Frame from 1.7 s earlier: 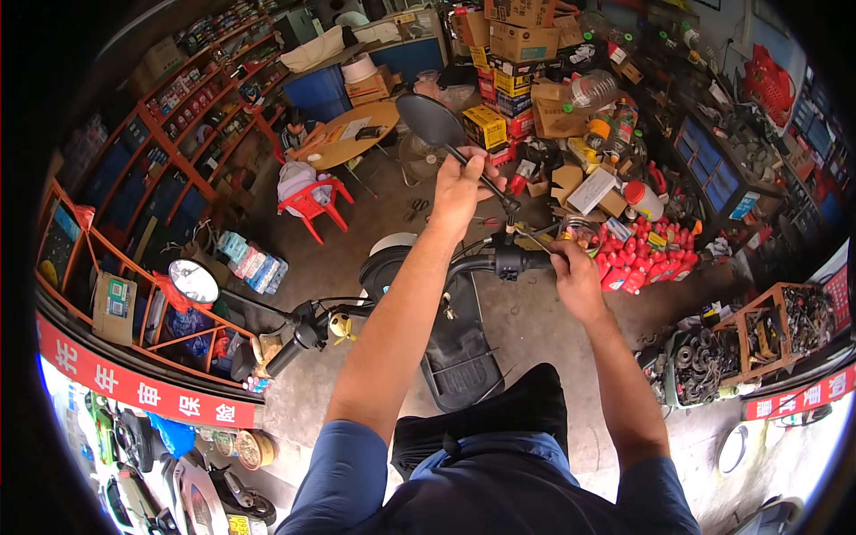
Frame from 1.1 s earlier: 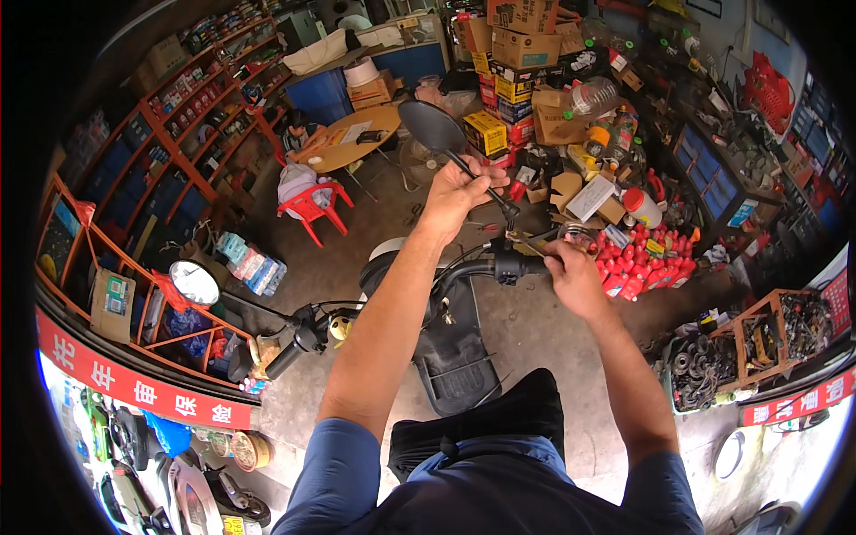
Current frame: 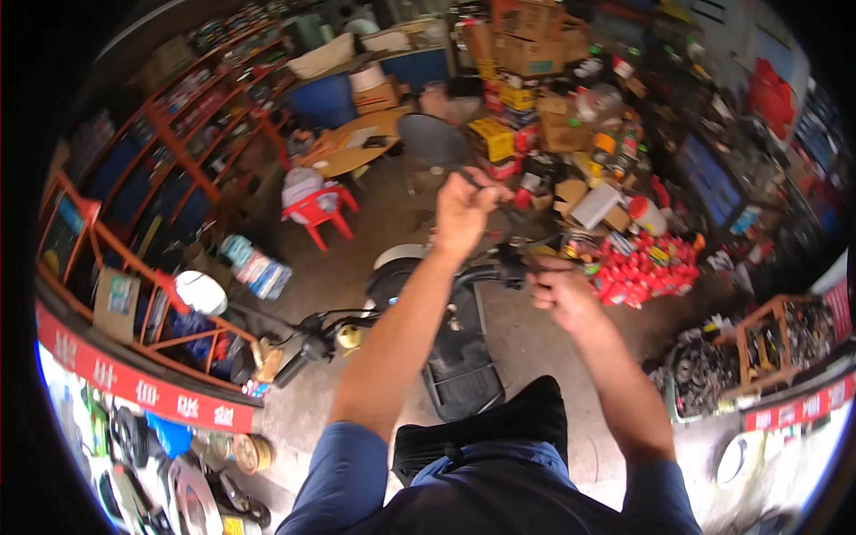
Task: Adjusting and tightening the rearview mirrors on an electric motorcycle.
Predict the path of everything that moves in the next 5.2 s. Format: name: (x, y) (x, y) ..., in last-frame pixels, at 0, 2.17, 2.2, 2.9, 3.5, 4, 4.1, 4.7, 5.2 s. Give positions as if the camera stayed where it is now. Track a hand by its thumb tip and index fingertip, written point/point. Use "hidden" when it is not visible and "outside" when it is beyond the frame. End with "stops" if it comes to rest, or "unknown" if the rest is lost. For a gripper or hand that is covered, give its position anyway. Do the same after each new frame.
round rearview mirror on black stem: (436, 142) (618, 173) (619, 171) (615, 158) (612, 152) stops
silver open-end wrench: (535, 272) (546, 249) (548, 249) (534, 266) (523, 266) (544, 261) (543, 258) (540, 242) (541, 245)
left hand: (501, 188)/(492, 182) (570, 204)/(562, 203) (571, 202)/(563, 201) (572, 194)/(563, 202) (570, 190)/(562, 198) (570, 193)/(570, 202) (569, 192)/(571, 200) (568, 191)/(570, 200) (572, 184)/(572, 198)
right hand: (541, 281)/(533, 259) (555, 243)/(548, 244) (555, 244)/(548, 244) (538, 271)/(523, 269) (525, 269)/(512, 270) (558, 265)/(543, 270) (556, 264)/(543, 271) (559, 245)/(548, 252) (554, 249)/(545, 259)

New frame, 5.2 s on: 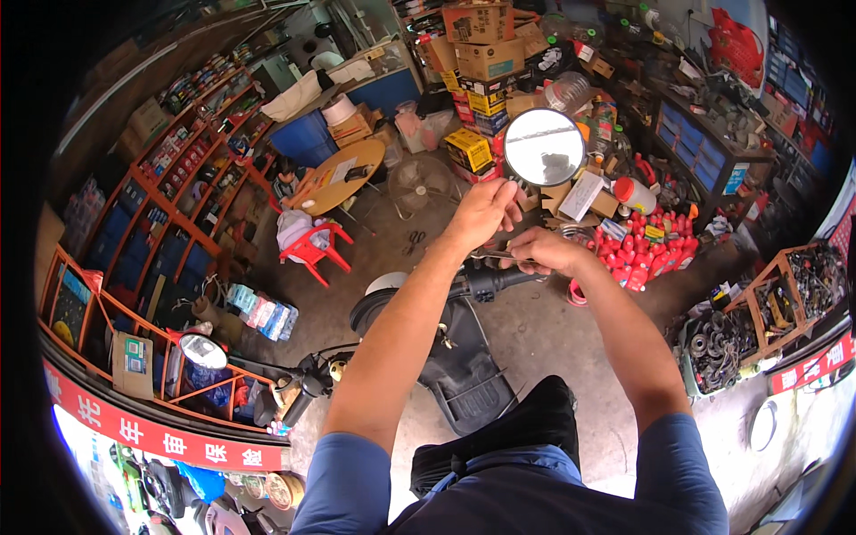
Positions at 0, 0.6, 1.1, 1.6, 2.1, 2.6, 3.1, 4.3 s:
silver open-end wrench: (500, 254) (497, 261) (490, 265) (526, 248) (529, 248) (533, 242) (518, 229) (614, 150)
black electric scooter with handlebar and dashboard: (441, 334) (441, 334) (441, 334) (441, 334) (441, 334) (412, 349) (397, 368) (425, 349)
left hand: (514, 188)/(520, 202) (511, 180)/(505, 198) (510, 180)/(507, 196) (477, 227)/(486, 228) (481, 249)/(488, 247) (399, 347)/(394, 332) (302, 413)/(300, 410) (279, 385)/(287, 392)
right hand: (513, 256)/(508, 267) (506, 269)/(503, 274) (499, 276)/(493, 282) (532, 256)/(532, 256) (537, 259)/(537, 258) (539, 256)/(535, 257) (519, 230)/(521, 224) (599, 143)/(584, 136)

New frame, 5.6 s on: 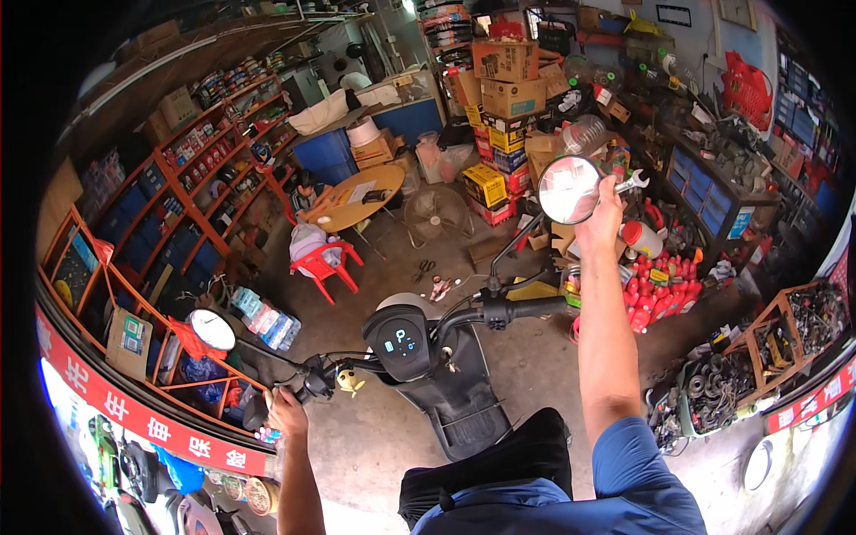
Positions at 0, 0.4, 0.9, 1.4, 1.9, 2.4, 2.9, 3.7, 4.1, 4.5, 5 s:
silver open-end wrench: (625, 186) (628, 190) (632, 190) (560, 246) (539, 252) stops
black electric scooter with handlebar and dashboard: (425, 368) (424, 368) (428, 370) (405, 370) (398, 382) stops
left hand: (280, 388)/(285, 397) (280, 387)/(284, 394) (281, 384)/(284, 392) (288, 382)/(293, 391) (286, 380)/(289, 387) (245, 317)/(188, 309) (247, 318)/(192, 308) (246, 324)/(190, 312) (246, 329)/(190, 316) (233, 341)/(205, 338) (254, 360)/(255, 349)
right hand: (612, 176)/(597, 173) (613, 180)/(597, 172) (620, 183)/(604, 179) (553, 240)/(552, 253) (536, 253)/(544, 258) stops

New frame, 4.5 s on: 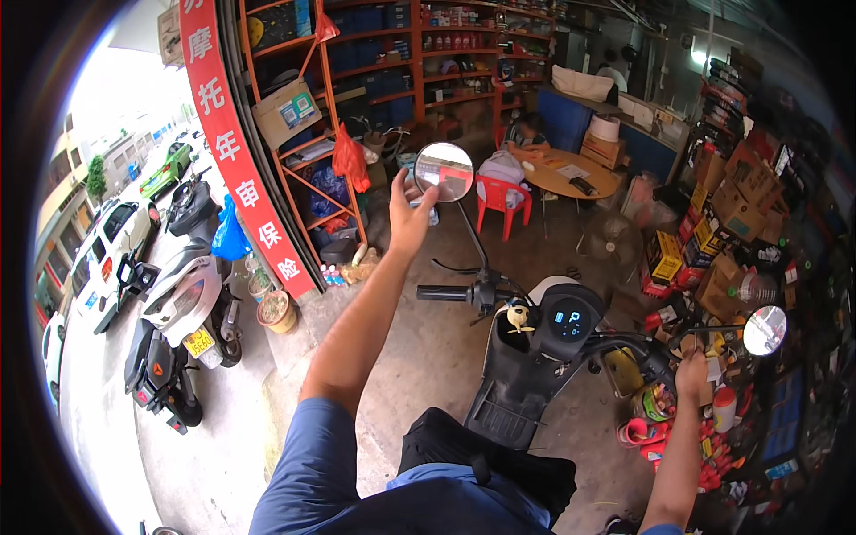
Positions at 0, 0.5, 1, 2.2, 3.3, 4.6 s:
silver open-end wrench: (695, 346) (695, 347) (697, 346) (693, 352) (609, 332) (496, 218)
black electric scooter with handlebar and dashboard: (544, 350) (543, 349) (541, 350) (547, 351) (537, 351) (520, 341)
left hand: (442, 195)/(411, 169) (441, 225)/(447, 218) (473, 218)/(473, 210) (419, 306)/(414, 277) (433, 297)/(435, 264) (458, 299)/(462, 287)
right hand: (691, 347)/(690, 352) (692, 347)/(690, 353) (693, 347)/(691, 352) (693, 350)/(691, 355) (611, 342)/(598, 342) (481, 229)/(477, 244)

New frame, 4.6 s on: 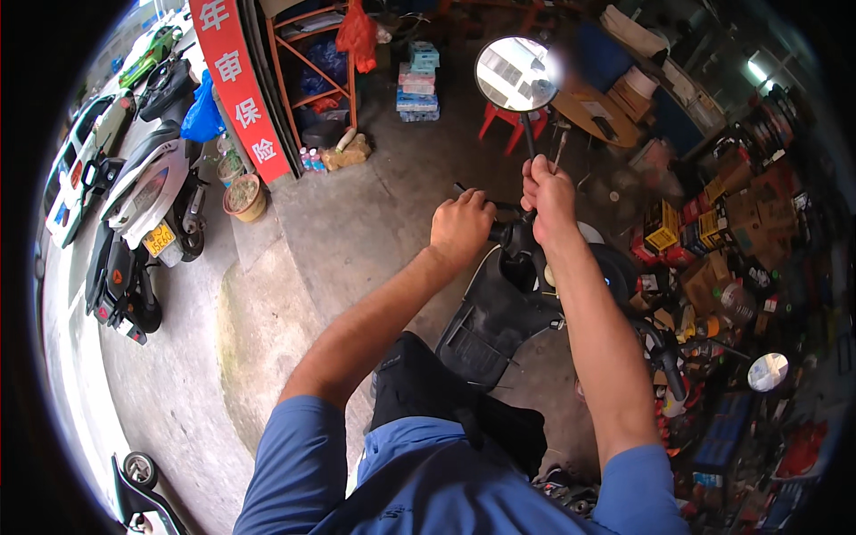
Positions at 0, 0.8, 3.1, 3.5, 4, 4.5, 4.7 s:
round rearview mirror on black stem: (516, 75) (515, 73) (503, 73) (505, 71) (509, 73) (504, 75) (495, 75)
silver open-end wrench: (559, 147) (556, 150) (572, 207) (561, 240) (544, 232) (538, 228) (534, 229)
left hand: (476, 226)/(484, 212) (476, 225)/(486, 211) (531, 170)/(534, 140) (525, 210)/(521, 195) (539, 163)/(541, 156) (534, 133)/(532, 127) (529, 134)/(526, 129)
right hand: (536, 154)/(526, 171) (535, 155)/(525, 171) (569, 217)/(568, 224) (574, 250)/(576, 242) (555, 243)/(557, 240) (544, 237)/(555, 240) (540, 237)/(553, 240)

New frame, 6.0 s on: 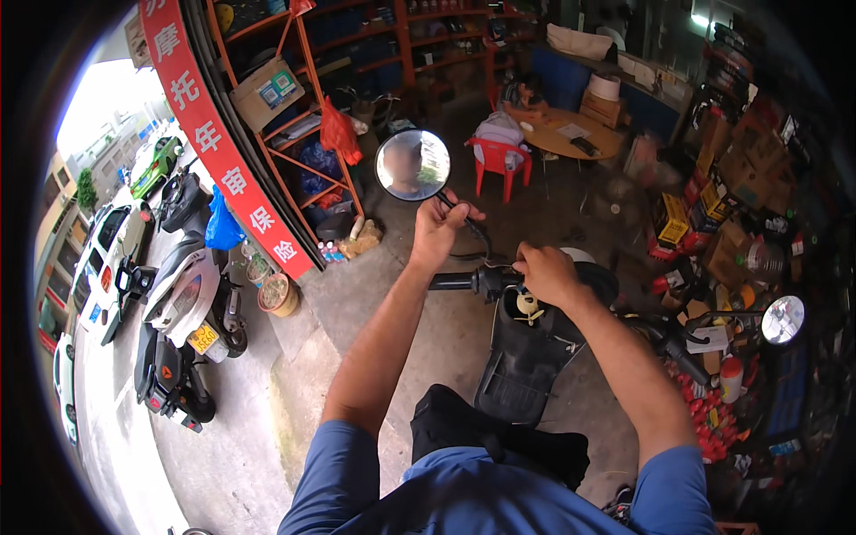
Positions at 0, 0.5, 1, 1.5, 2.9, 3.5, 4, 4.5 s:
round rearview mirror on black stem: (413, 165) (414, 162) (405, 168) (402, 170) (406, 170) (402, 170) (400, 169) (395, 174)
silver open-end wrench: (506, 265) (507, 262) (507, 258) (504, 262) (510, 258) (506, 259) (505, 261) (557, 259)
left hand: (465, 205)/(459, 203) (485, 231)/(480, 219) (486, 242)/(473, 221) (486, 241)/(466, 227) (486, 243)/(474, 224) (489, 246)/(468, 231) (485, 246)/(466, 230) (480, 253)/(482, 239)
right hand: (517, 264)/(526, 262) (519, 260)/(524, 256) (518, 258)/(528, 256) (515, 265)/(528, 268) (526, 259)/(519, 252) (517, 256)/(527, 252) (517, 258)/(526, 258) (561, 264)/(569, 265)

